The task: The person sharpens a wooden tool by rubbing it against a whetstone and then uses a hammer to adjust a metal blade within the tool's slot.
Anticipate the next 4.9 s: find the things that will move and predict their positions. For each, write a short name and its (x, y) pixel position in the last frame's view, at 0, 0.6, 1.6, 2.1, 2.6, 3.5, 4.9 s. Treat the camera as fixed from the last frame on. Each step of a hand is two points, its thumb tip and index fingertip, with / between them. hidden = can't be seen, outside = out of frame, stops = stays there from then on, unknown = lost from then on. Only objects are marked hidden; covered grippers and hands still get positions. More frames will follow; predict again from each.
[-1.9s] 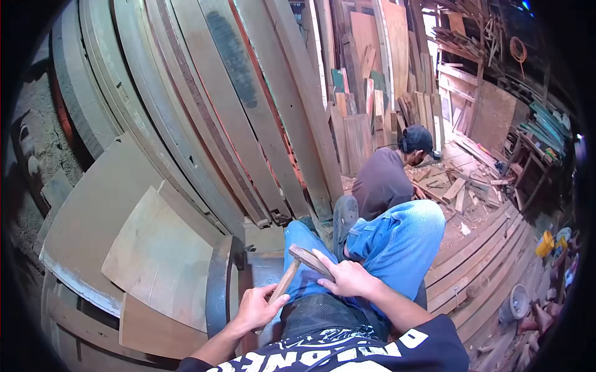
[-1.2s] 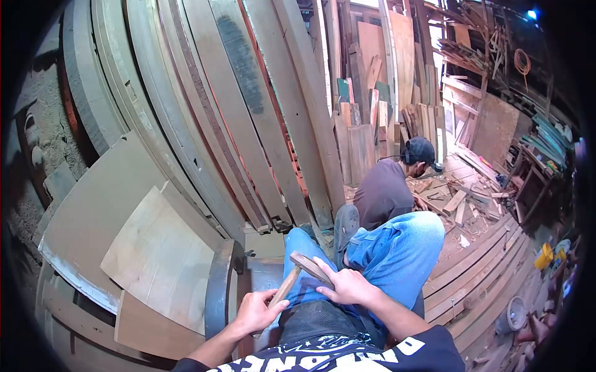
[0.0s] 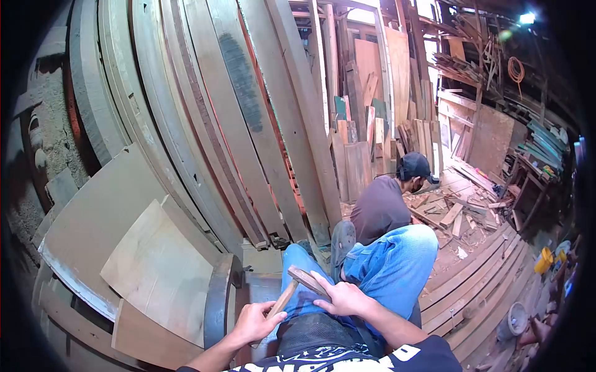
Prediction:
rounded wooden stick: (277, 310) (277, 310) (280, 302) (282, 292) (277, 285) (270, 296) (260, 297)
flat wooden sanding tool with abrasive strip: (320, 287) (320, 288) (328, 288) (312, 278) (300, 287) (295, 287) (300, 270)
left hand: (286, 315)/(278, 306) (286, 315)/(278, 305) (286, 312)/(281, 301) (287, 297)/(290, 294) (282, 299)/(283, 290) (281, 302)/(281, 302) (266, 311)/(257, 308)
right hand: (317, 304)/(315, 270) (318, 304)/(315, 270) (324, 302)/(327, 280) (310, 289)/(311, 263) (303, 297)/(308, 286) (298, 296)/(312, 289) (299, 286)/(312, 277)

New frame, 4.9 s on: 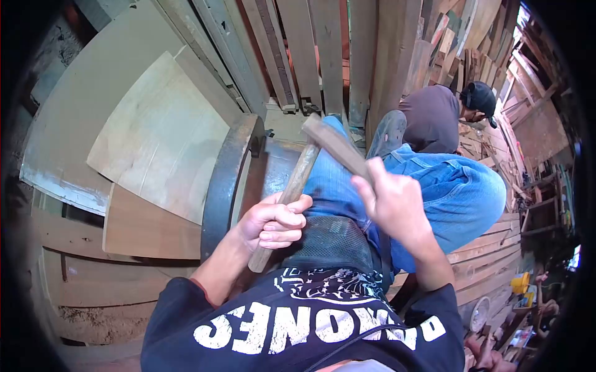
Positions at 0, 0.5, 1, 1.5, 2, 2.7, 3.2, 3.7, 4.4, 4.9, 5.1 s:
rounded wooden stick: (291, 193) (294, 193) (310, 197) (310, 171) (306, 170) (296, 165) (287, 158) (288, 160) (299, 173) stops
flat wooden sanding tool with abrasive strip: (356, 164) (350, 173) (360, 158) (323, 186) (357, 147) (354, 140) (343, 151) (351, 155) (339, 172) (352, 158) (362, 142)
left hand: (296, 218)/(283, 210) (295, 221)/(285, 212) (310, 205)/(323, 219) (299, 182)/(314, 171) (296, 184)/(307, 156) (273, 175)/(284, 189) (268, 166)/(259, 196) (270, 165)/(260, 195) (302, 210)/(316, 191) (286, 211)/(290, 201) (288, 214)/(289, 203)
right hand: (348, 187)/(368, 179) (347, 192)/(368, 180) (329, 178)/(330, 174) (327, 208)/(321, 171) (354, 174)/(347, 136) (355, 166)/(348, 126) (346, 175)/(336, 138) (352, 176)/(342, 141) (351, 196)/(334, 164) (360, 188)/(347, 152) (364, 179)/(352, 141)

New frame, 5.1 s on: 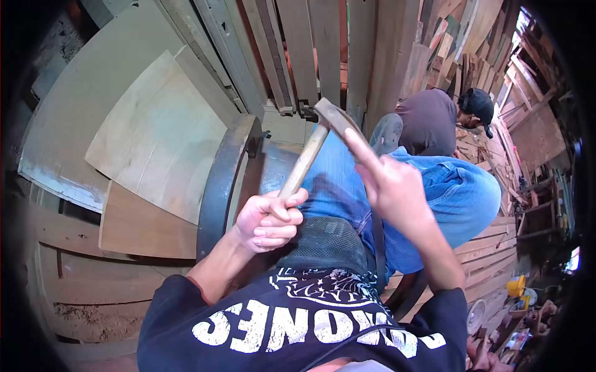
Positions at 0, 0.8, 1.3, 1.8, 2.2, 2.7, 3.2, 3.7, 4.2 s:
rounded wooden stick: (299, 172) (298, 168) (296, 174) (299, 179) (304, 177) (302, 180) (302, 184) (304, 181) (307, 164)
flat wooden sanding tool with abrasive strip: (358, 142) (360, 135) (351, 149) (358, 141) (339, 170) (352, 161) (361, 151) (346, 174) (350, 213)
left hand: (284, 212)/(284, 202) (279, 213)/(281, 202) (264, 222)/(275, 217) (269, 228)/(278, 219) (304, 228)/(296, 217) (305, 210)/(299, 205) (305, 202)/(296, 194) (306, 197)/(301, 192) (295, 186)/(304, 198)
right hand: (359, 179)/(348, 141) (362, 160)/(356, 120) (357, 177)/(345, 143) (364, 171)/(354, 134) (353, 197)/(336, 163) (363, 192)/(341, 160) (369, 174)/(354, 138) (350, 197)/(343, 160) (354, 237)/(347, 215)

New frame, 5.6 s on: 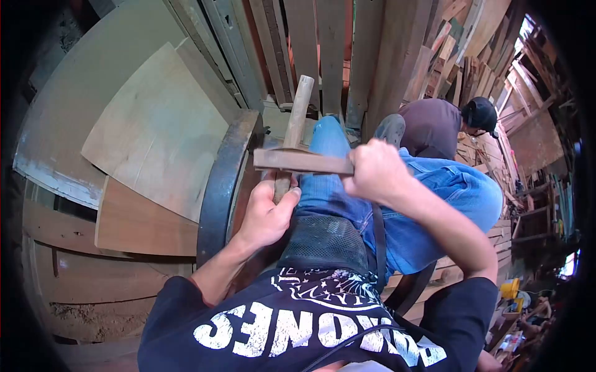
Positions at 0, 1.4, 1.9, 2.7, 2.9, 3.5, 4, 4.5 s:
rounded wooden stick: (291, 146) (293, 152) (289, 147) (296, 159) (297, 162) (300, 161) (300, 160) (296, 165)
flat wooden sanding tool with abrasive strip: (324, 164) (312, 165) (310, 158) (314, 151) (342, 112) (329, 128) (339, 119) (351, 112)
left hand: (296, 191)/(293, 189) (296, 192)/(291, 186) (296, 186)/(294, 184) (300, 195)/(296, 190) (298, 198)/(295, 194) (303, 198)/(299, 193) (305, 200)/(305, 197) (292, 203)/(292, 198)
right hand: (351, 179)/(358, 164) (338, 177)/(345, 162) (340, 163)/(350, 153) (343, 163)/(352, 156) (357, 133)/(364, 128) (355, 141)/(362, 136) (358, 140)/(368, 134) (368, 131)/(377, 128)

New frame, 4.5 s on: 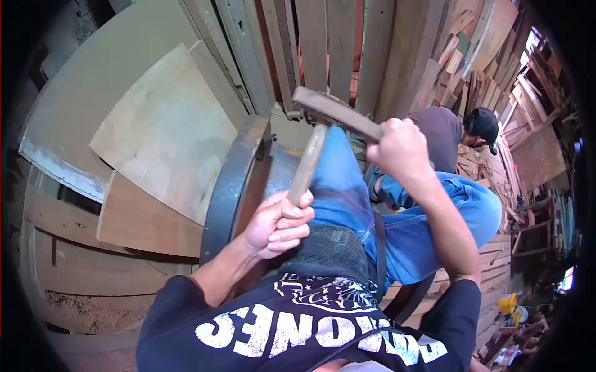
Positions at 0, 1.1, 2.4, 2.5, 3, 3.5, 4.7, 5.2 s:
rounded wooden stick: (305, 171) (314, 182) (318, 170) (318, 169) (312, 173) (307, 165) (309, 172) (316, 170)
flat wooden sanding tool with abrasive strip: (359, 123) (378, 131) (332, 193) (364, 130) (350, 163) (329, 191) (353, 145) (344, 177)
left hand: (300, 208)/(300, 204) (293, 218)/(295, 216) (293, 219)/(296, 219) (305, 219)/(307, 215) (311, 197)/(307, 192) (311, 199)/(307, 194) (307, 200)/(300, 185) (319, 206)/(302, 200)
right hand: (375, 143)/(384, 139) (386, 157)/(397, 159) (361, 200)/(371, 191) (382, 151)/(392, 147) (378, 177)/(383, 175) (350, 203)/(358, 196) (375, 164)/(384, 160) (364, 187)/(373, 188)

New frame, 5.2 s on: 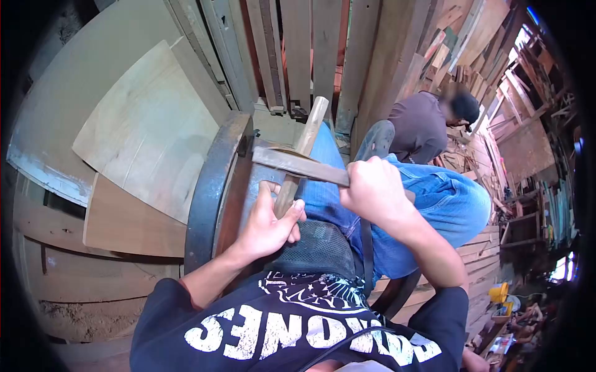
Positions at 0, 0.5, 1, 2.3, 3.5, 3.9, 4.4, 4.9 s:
rounded wooden stick: (297, 166) (295, 158) (299, 166) (288, 154) (310, 170) (305, 168) (313, 172) (326, 181)
flat wooden sanding tool with abrasive strip: (326, 173) (321, 169) (318, 178) (370, 118) (362, 117) (352, 129) (366, 139) (413, 131)
left hand: (301, 203)/(284, 197) (297, 200)/(295, 198) (297, 201)/(289, 205) (282, 180)/(291, 192) (294, 200)/(307, 213) (277, 187)/(298, 216) (275, 194)/(289, 227) (280, 207)/(289, 242)
right hand: (348, 183)/(357, 183) (346, 185)/(356, 179) (345, 183)/(352, 177) (378, 139)/(385, 137) (325, 140)/(331, 146) (308, 160)/(316, 165) (311, 183)/(311, 171) (366, 155)/(345, 137)

